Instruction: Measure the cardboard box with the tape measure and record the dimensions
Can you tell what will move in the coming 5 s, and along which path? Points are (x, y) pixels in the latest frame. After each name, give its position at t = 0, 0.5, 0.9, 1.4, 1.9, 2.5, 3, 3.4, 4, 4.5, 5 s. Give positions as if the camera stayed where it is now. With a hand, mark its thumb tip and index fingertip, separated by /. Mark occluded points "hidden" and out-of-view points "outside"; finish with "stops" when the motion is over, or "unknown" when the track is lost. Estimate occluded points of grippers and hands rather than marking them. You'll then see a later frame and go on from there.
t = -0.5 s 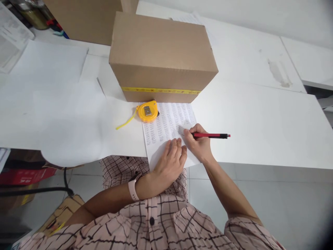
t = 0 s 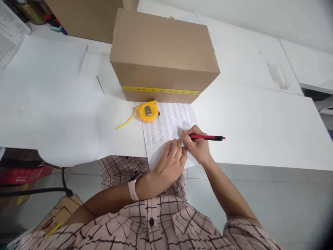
yellow tape measure: (149, 111) (149, 111) (149, 111) (149, 111) (149, 111) (149, 111) (149, 111) (149, 111) (150, 111) (168, 119) (142, 67)
left hand: (183, 160)/(183, 147) (182, 161)/(183, 147) (182, 161)/(183, 147) (182, 161)/(183, 147) (182, 161)/(183, 147) (182, 161)/(183, 147) (182, 161)/(183, 147) (181, 162)/(183, 147) (159, 127)/(158, 111) (173, 126)/(172, 101) (147, 61)/(147, 31)
right hand: (183, 131)/(189, 139) (184, 131)/(189, 138) (184, 131)/(189, 138) (184, 130)/(191, 138) (185, 131)/(191, 138) (185, 131)/(191, 137) (186, 130)/(191, 137) (188, 129)/(193, 136) (202, 128)/(196, 118) (212, 109)/(198, 102) (225, 20)/(217, 56)

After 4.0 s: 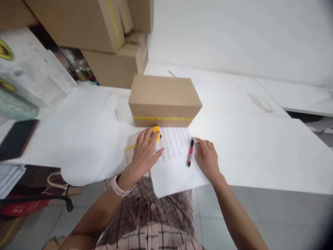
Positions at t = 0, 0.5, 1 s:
yellow tape measure: (155, 134) (168, 140) (150, 107)
left hand: (161, 147)/(161, 135) (171, 145)/(170, 127) (153, 108)/(153, 92)
right hand: (200, 148)/(193, 140) (200, 132)/(190, 127) (192, 88)/(195, 100)

